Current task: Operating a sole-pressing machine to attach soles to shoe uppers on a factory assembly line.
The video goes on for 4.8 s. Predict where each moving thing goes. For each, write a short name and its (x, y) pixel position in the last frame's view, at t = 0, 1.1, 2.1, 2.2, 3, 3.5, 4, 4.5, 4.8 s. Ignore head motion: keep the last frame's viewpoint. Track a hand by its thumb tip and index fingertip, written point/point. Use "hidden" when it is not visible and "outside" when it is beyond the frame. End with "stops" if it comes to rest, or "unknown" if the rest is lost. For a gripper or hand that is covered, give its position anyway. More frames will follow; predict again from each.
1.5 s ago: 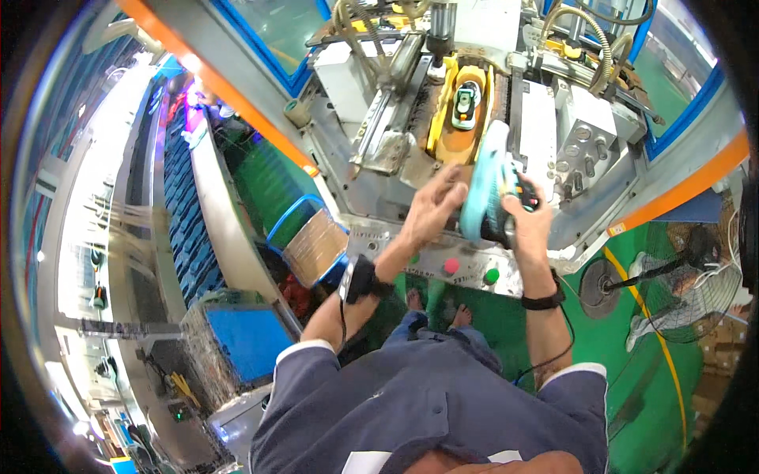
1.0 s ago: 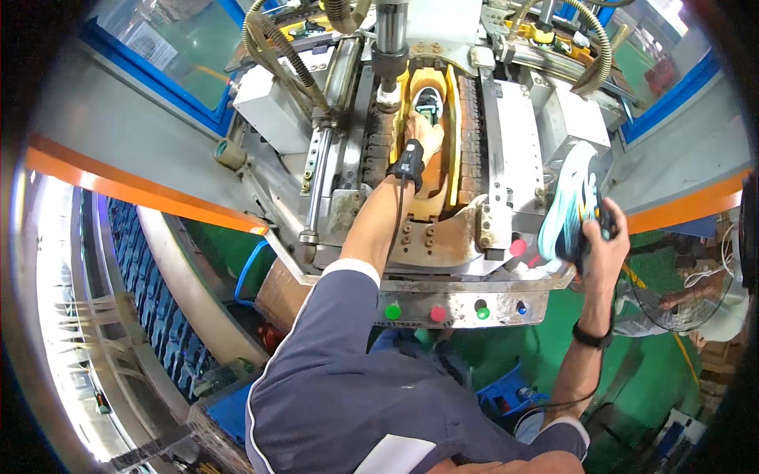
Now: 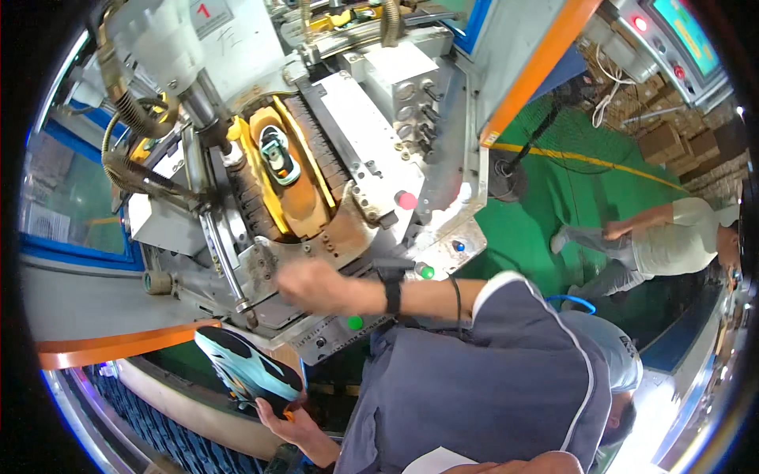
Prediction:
black and teal sneaker: (251, 371) (391, 449) (384, 465) stops
black and teal sneaker: hidden (483, 449) (483, 449) (483, 449) (483, 449) (489, 459) outside stops
left hand: (264, 401)/(255, 389) (403, 446)/(400, 438) (380, 450)/(394, 464) (385, 454)/(398, 468) (458, 461)/(480, 466) (482, 453)/(492, 450) outside (459, 454)/(482, 455) (452, 441)/(467, 443)
right hand: (290, 282)/(294, 277) (311, 310)/(309, 305) outside outside outside outside outside outside outside

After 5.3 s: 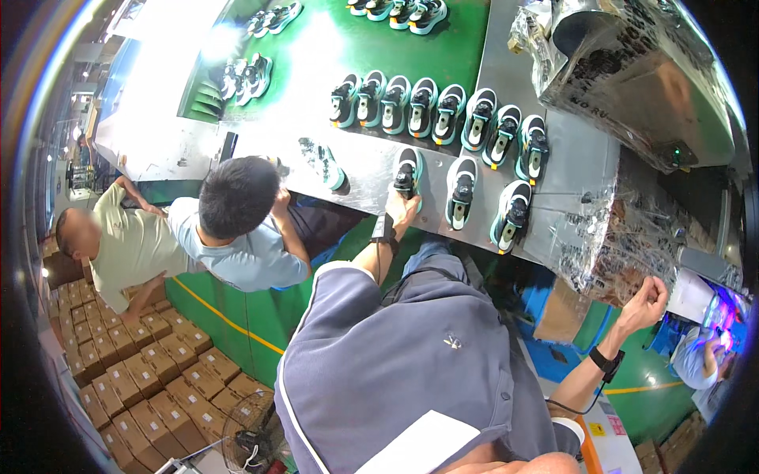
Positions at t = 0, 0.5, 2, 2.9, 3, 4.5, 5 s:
black and teal sneaker: (408, 173) (407, 173) (444, 104) (438, 108) stops
black and teal sneaker: (460, 192) (460, 192) (460, 192) (460, 192) (460, 192) (460, 107) (451, 112)
left hand: (418, 197)/(401, 186) (418, 199)/(401, 184) (447, 123)/(429, 114) (444, 134)/(418, 118) (448, 136)/(419, 114) (460, 128)/(452, 101) (449, 128)/(446, 109)

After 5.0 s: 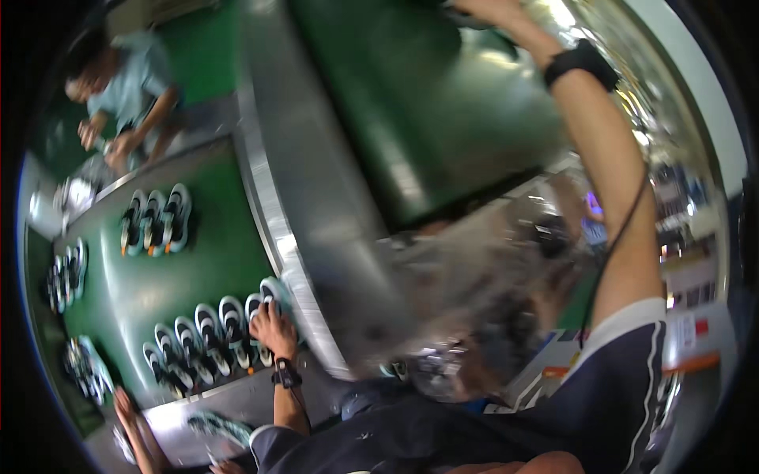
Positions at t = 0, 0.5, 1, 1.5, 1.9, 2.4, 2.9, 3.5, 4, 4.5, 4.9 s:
black and teal sneaker: hidden (699, 268) outside outside outside outside outside outside outside hidden hidden
black and teal sneaker: hidden hidden outside outside (537, 473) (548, 458) (536, 440) (530, 453) (482, 452) (347, 407) (363, 355)
left hand: (285, 317)/(271, 303) (385, 359)/(382, 351) (556, 461)/(551, 462) outside/(540, 472) outside/(537, 465) (543, 454)/(543, 442) (525, 443)/(526, 432) (518, 458)/(518, 447) (465, 456)/(456, 443) (345, 412)/(332, 399) (385, 371)/(352, 351)
right hand: (448, 0)/outside (729, 276)/(736, 252) outside/(576, 464) outside outside outside (528, 463)/(535, 461) (548, 469)/(551, 468) (536, 445)/(536, 441) (597, 359)/(597, 348) (598, 308)/(596, 297)

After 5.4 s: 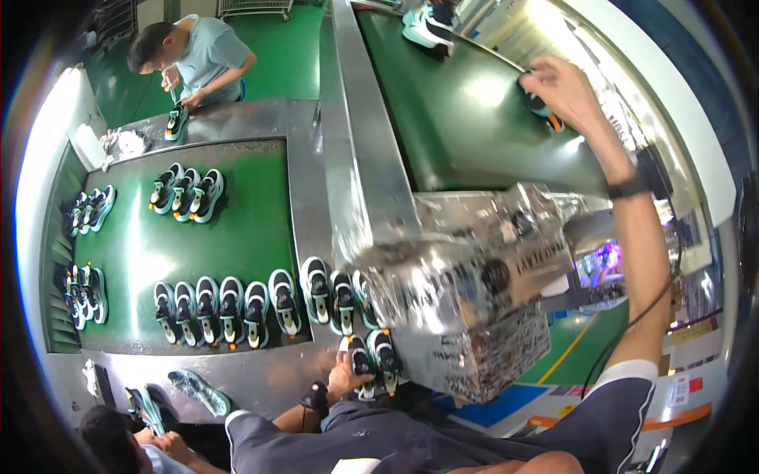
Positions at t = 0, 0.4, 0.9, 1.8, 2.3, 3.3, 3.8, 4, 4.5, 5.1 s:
black and teal sneaker: (429, 26) (435, 35) (665, 276) outside outside outside outside outside outside hidden
black and teal sneaker: hidden hidden hidden outside outside outside outside outside outside (406, 441)
left hand: (372, 377)/(353, 350) (373, 382)/(355, 359) (413, 389)/(410, 374) outside outside (510, 468)/(508, 462) (513, 471)/(511, 467) (510, 473)/(509, 467) outside/(497, 467) (377, 429)/(370, 416)
right hand: (526, 78)/(536, 65) (426, 26)/(449, 35) (626, 280)/(651, 233) outside outside outside outside unknown

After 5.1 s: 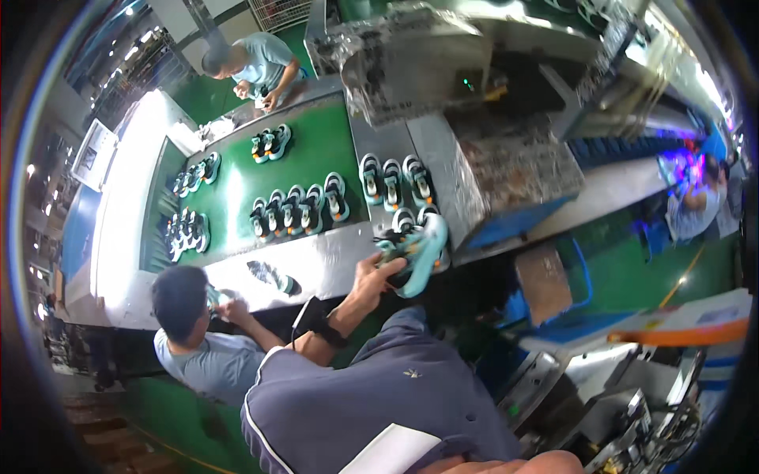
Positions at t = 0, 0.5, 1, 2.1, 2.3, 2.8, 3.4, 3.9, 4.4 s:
black and teal sneaker: (415, 254) (337, 148) (308, 122) hidden hidden hidden hidden hidden (302, 127)
black and teal sneaker: hidden hidden outside (634, 333) (605, 429) outside outside (581, 473) (581, 473)
black and teal sneaker: hidden hidden hidden outside outside outside (599, 456) (582, 375) (474, 335)
left hand: (403, 263)/(401, 257) (342, 155)/(342, 160) (320, 137)/(308, 130) (606, 339)/(620, 330) (595, 418)/(602, 415) outside/(583, 463) (582, 438)/(585, 430) (552, 367)/(555, 354) (458, 337)/(454, 330)
right hand: (667, 445)/(673, 444) outside outside (623, 366)/(654, 362) (586, 442)/(604, 440) outside outside (582, 451)/(585, 451) (525, 390)/(528, 389)

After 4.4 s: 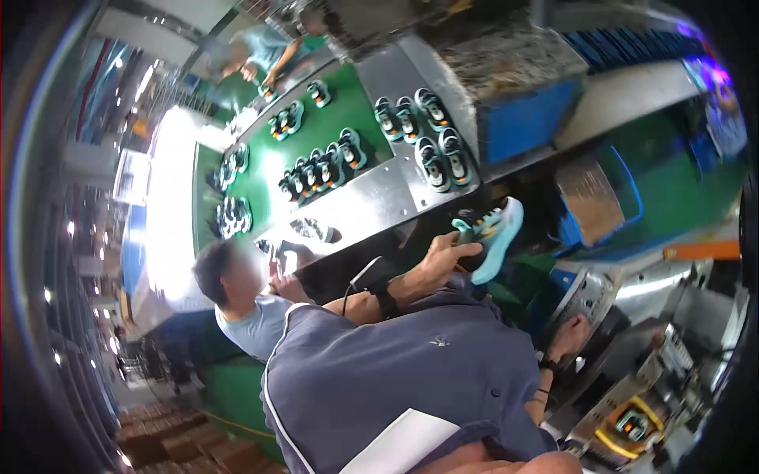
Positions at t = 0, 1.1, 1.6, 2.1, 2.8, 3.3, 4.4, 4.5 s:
black and teal sneaker: (490, 238) (370, 130) (364, 133) stops
black and teal sneaker: hidden outside outside outside (617, 372) outside (640, 426) (640, 426)
black and teal sneaker: hidden hidden hidden hidden outside (637, 426) (639, 289) (626, 283)
left hand: (479, 246)/(479, 242) (391, 142)/(373, 138) (391, 146)/(370, 142) (440, 65)/(477, 53) (617, 353)/(631, 344) (613, 442)/(631, 422) (589, 271)/(588, 259) (583, 273)/(581, 262)
right hand: (577, 317)/(580, 316) outside outside unknown

